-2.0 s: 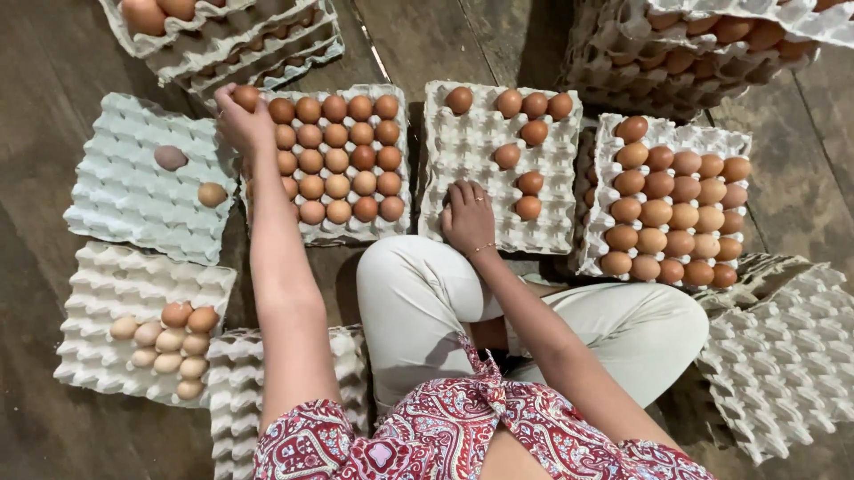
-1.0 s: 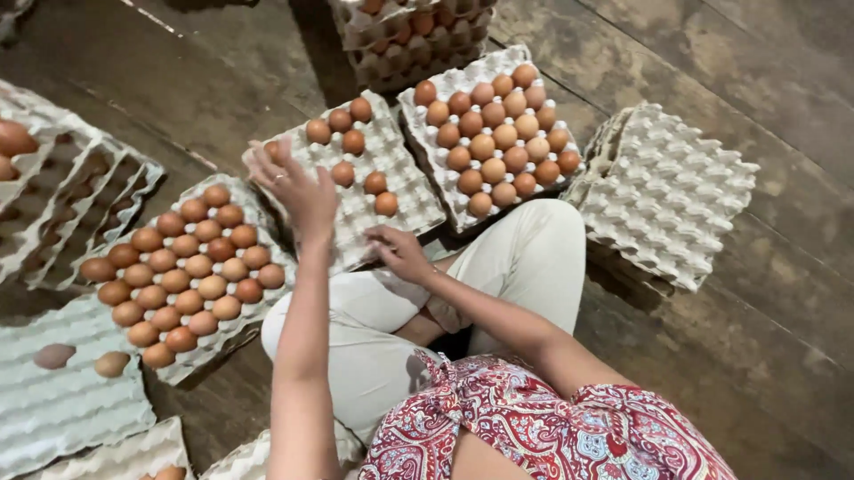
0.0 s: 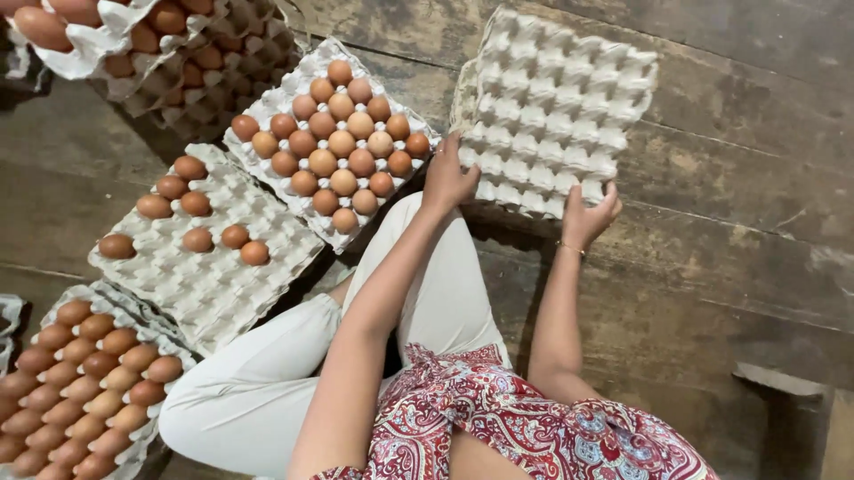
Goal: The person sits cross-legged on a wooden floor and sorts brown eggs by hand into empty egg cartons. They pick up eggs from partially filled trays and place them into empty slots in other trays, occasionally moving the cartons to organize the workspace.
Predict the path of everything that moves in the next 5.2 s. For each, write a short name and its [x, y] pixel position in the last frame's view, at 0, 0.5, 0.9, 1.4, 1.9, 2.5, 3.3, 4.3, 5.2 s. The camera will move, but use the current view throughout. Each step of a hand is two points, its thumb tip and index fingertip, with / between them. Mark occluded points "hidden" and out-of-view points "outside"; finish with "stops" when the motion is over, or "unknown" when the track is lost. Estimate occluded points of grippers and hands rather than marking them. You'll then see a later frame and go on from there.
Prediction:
empty light grey egg tray: [558, 113] [248, 205] [18, 426] [33, 450] stops
brown egg: [198, 240] [198, 240] [198, 240] [198, 240] [198, 240] [174, 287] [167, 345] [146, 363] [49, 474]
brown egg: [235, 236] [235, 236] [235, 236] [235, 236] [235, 236] hidden hidden [212, 298] [78, 404]
left hand: [476, 166]/[458, 130] [182, 316]/[125, 299] outside outside outside [123, 350]/[129, 338] [141, 360]/[140, 345] [98, 388]/[108, 367] [70, 458]/outside
right hand: [573, 190]/[609, 180] [357, 251]/[364, 218] [131, 402]/[130, 358] [126, 414]/[125, 382] [154, 328]/[150, 318] [141, 319]/[155, 290] [204, 295]/[208, 282] [177, 293]/[178, 307] [51, 429]/[70, 397]

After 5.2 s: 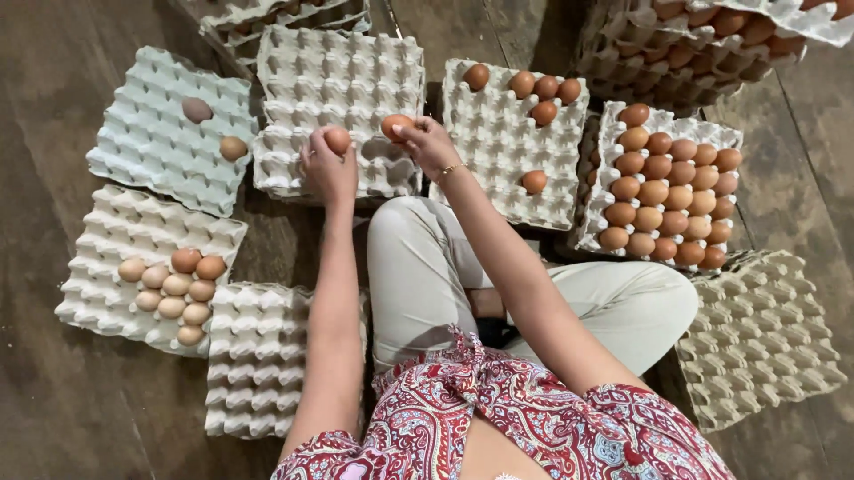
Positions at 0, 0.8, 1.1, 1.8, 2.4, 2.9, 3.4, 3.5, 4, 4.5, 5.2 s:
brown egg: [396, 127] [339, 127] stops
brown egg: [534, 181] [534, 181] [534, 181] [531, 181] [511, 181] [490, 185] [361, 126] stops
brown egg: [543, 112] [543, 112] [543, 112] [543, 112] [543, 112] [543, 112] [543, 112] [543, 112] [546, 116] [543, 121] [546, 157]
left hand: [354, 147]/[326, 132] [357, 159]/[321, 119] [353, 156]/[325, 117] [415, 164]/[387, 131] [504, 184]/[513, 173] [493, 167]/[503, 167] [377, 137]/[358, 112] stops
right hand: [393, 125]/[404, 119] [340, 137]/[335, 123] [406, 134]/[397, 102] [527, 184]/[547, 175] [533, 189]/[540, 164] [506, 219]/[524, 191] [507, 217]/[526, 189] [507, 217]/[525, 188] [537, 130]/[556, 119] [546, 116]/[559, 124] [568, 159]/[556, 126]

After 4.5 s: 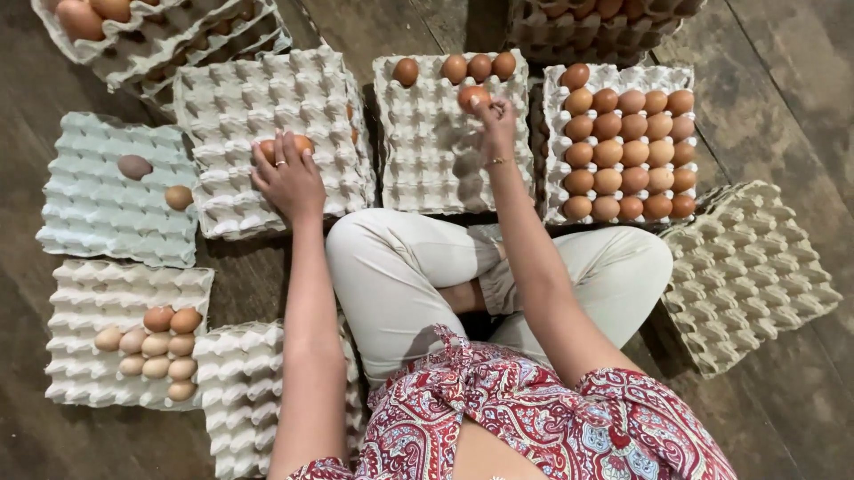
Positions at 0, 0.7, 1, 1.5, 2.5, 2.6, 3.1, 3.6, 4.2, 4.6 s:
brown egg: [474, 99] [471, 140] [482, 151] [340, 122] [260, 124] stops
brown egg: [406, 71] [406, 71] [406, 71] [406, 71] [398, 66] [399, 66] [388, 115] [432, 144] [449, 149] [445, 150]
left hand: [307, 150]/[287, 132] [304, 153]/[284, 136] [306, 154]/[284, 133] [253, 168]/[246, 157] [244, 170]/[241, 155] [244, 171]/[241, 154] [248, 174]/[241, 159] [248, 178]/[221, 156] [459, 165]/[450, 127] [469, 172]/[441, 133]
right hand: [471, 95]/[489, 99] [485, 140]/[470, 108] [484, 134]/[481, 130] [335, 111]/[331, 107] [386, 67]/[408, 42] [389, 65]/[408, 56] [393, 101]/[389, 96] [417, 146]/[427, 145] [464, 125]/[435, 148] [464, 130]/[449, 146]

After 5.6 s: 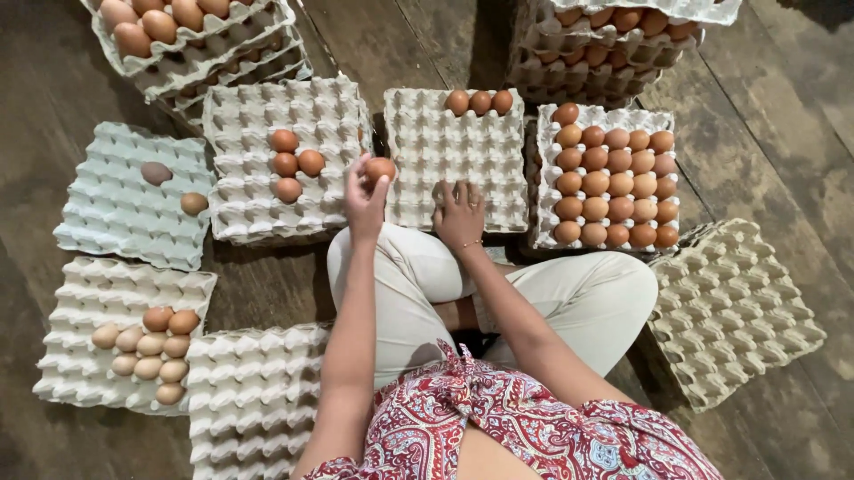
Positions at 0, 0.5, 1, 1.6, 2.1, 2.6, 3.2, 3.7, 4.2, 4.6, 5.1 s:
brown egg: [379, 171] [314, 183] stops
brown egg: [502, 101] [502, 101] [502, 101] [502, 101] [503, 99] [488, 143] [470, 195] [481, 173] [476, 178] [446, 174] [305, 137]
left hand: [386, 178]/[365, 153] [320, 185]/[303, 172] [319, 188]/[302, 176] [449, 213]/[447, 181] [445, 211]/[448, 181] [446, 220]/[451, 183] [462, 193]/[465, 183] [495, 188]/[476, 154] [492, 188]/[469, 161] [439, 171]/[439, 160] [325, 137]/[295, 125]
right hand: [439, 208]/[442, 183] [439, 210]/[441, 184] [438, 212]/[443, 190] [475, 187]/[480, 174] [505, 112]/[503, 85] [503, 113]/[513, 102] [462, 198]/[478, 184] [488, 184]/[503, 165] [492, 178]/[492, 167] [473, 188]/[467, 173] [453, 219]/[459, 206]

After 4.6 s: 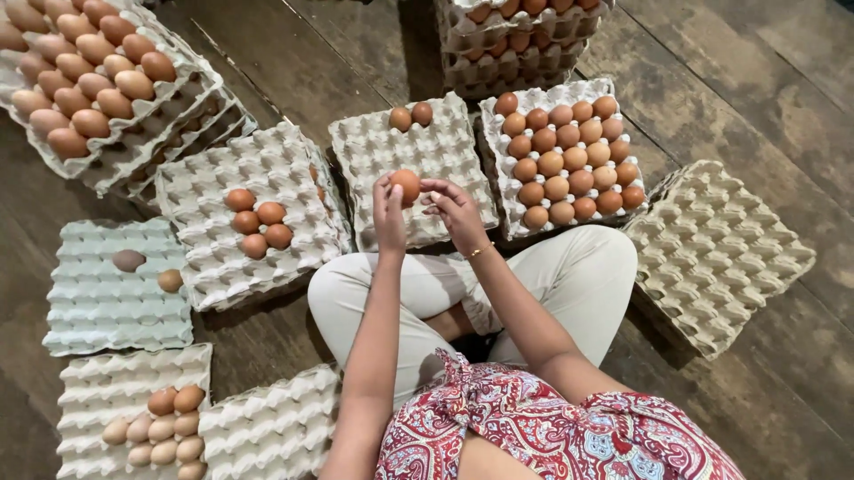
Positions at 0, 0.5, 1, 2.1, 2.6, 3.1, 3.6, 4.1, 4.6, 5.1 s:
brown egg: [404, 185] [263, 183] [256, 182] [261, 190] stops
light brown egg: [400, 119] [400, 119] [400, 119] [400, 119] [406, 112] [423, 130] [433, 164] [430, 154] [324, 194] [210, 253]
left hand: [395, 184]/[394, 174] [280, 179]/[249, 175] [265, 188]/[243, 173] [358, 140]/[330, 111] [406, 117]/[407, 106] [434, 133]/[423, 115] [419, 142]/[430, 146] [412, 139]/[437, 129] [309, 188]/[321, 189] [219, 247]/[185, 246]
right hand: [431, 193]/[423, 180] [427, 225]/[430, 211] [426, 232]/[425, 216] [425, 205]/[422, 178] [431, 205]/[429, 177] [428, 205]/[426, 178] [421, 213]/[428, 183] [421, 207]/[426, 186] [422, 213]/[422, 185] [419, 216]/[419, 188]

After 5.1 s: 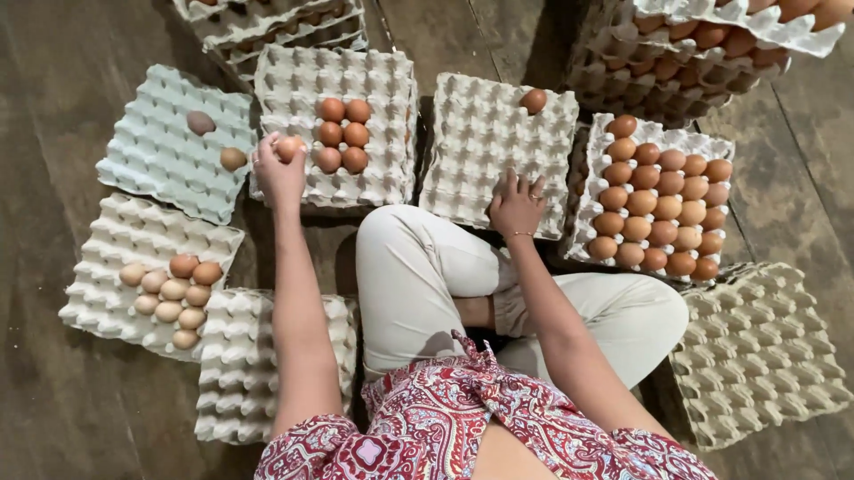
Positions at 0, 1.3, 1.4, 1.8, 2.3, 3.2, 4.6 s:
dark brown egg: [534, 100] [529, 95] [534, 98] [500, 140] [499, 182] [389, 170] [303, 130]
left hand: [304, 146]/[276, 131] [351, 147]/[335, 121] [352, 147]/[336, 121] [354, 150]/[338, 123] [476, 193]/[471, 162] [390, 171]/[384, 162] [350, 138]/[333, 110]
right hand: [497, 198]/[509, 172] [518, 97]/[540, 88] [521, 99]/[543, 89] [487, 148]/[503, 125] [518, 160]/[492, 170] [469, 209]/[470, 202] [495, 235]/[496, 226]

